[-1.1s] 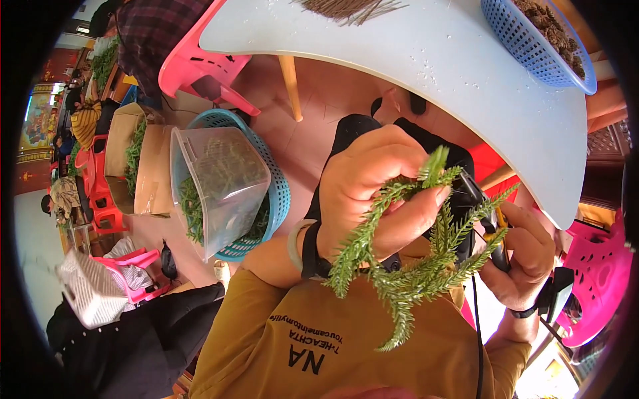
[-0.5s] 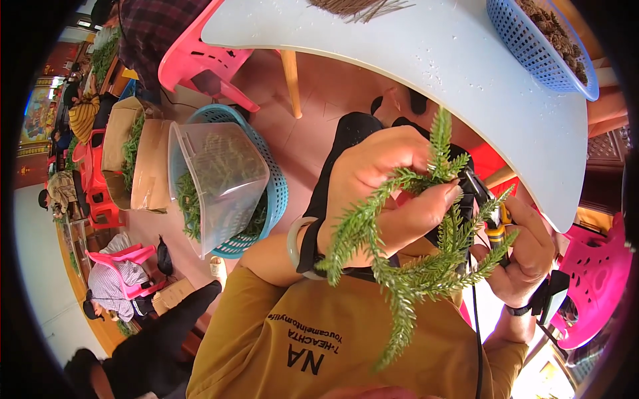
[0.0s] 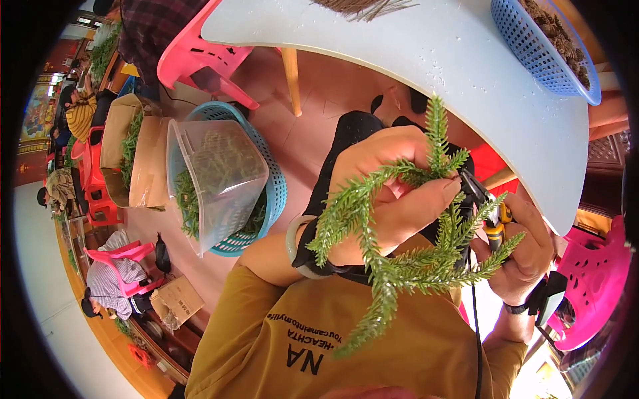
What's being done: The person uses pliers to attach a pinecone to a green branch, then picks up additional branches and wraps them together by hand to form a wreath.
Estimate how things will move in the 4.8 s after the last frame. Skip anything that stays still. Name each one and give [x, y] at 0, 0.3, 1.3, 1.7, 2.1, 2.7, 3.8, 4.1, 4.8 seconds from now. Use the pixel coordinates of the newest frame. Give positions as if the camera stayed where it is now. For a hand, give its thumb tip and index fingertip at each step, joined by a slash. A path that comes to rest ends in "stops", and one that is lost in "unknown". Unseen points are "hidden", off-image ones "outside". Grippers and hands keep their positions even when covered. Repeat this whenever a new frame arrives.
green pine branch wreath: [404, 249] [420, 252] [406, 261] [406, 259] [409, 252] [417, 251] [417, 263] [419, 261] [395, 235]
yellow and black pliers: [493, 215] [498, 203] [502, 246] [502, 246] [500, 236] [489, 221] [497, 226] [493, 224] [492, 220]
left hand: [452, 191]/[448, 178] [456, 189]/[443, 177] [451, 219]/[447, 197] [453, 221]/[450, 197] [461, 216]/[453, 194] [463, 198]/[447, 188] [454, 215]/[443, 192] [455, 209]/[445, 186] [446, 239]/[447, 184]
right hand: [477, 243]/[495, 225] [499, 219]/[515, 209] [493, 301]/[504, 264] [493, 300]/[502, 267] [493, 288]/[505, 258] [478, 249]/[494, 238] [489, 260]/[511, 246] [484, 249]/[504, 240] [482, 252]/[501, 235]

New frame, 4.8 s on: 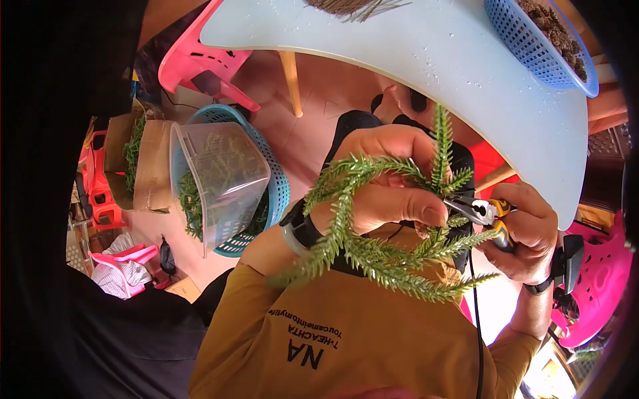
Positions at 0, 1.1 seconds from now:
green pine branch wreath: [389, 229] [390, 204]
left hand: [439, 233]/[440, 178] [430, 205]/[434, 183]

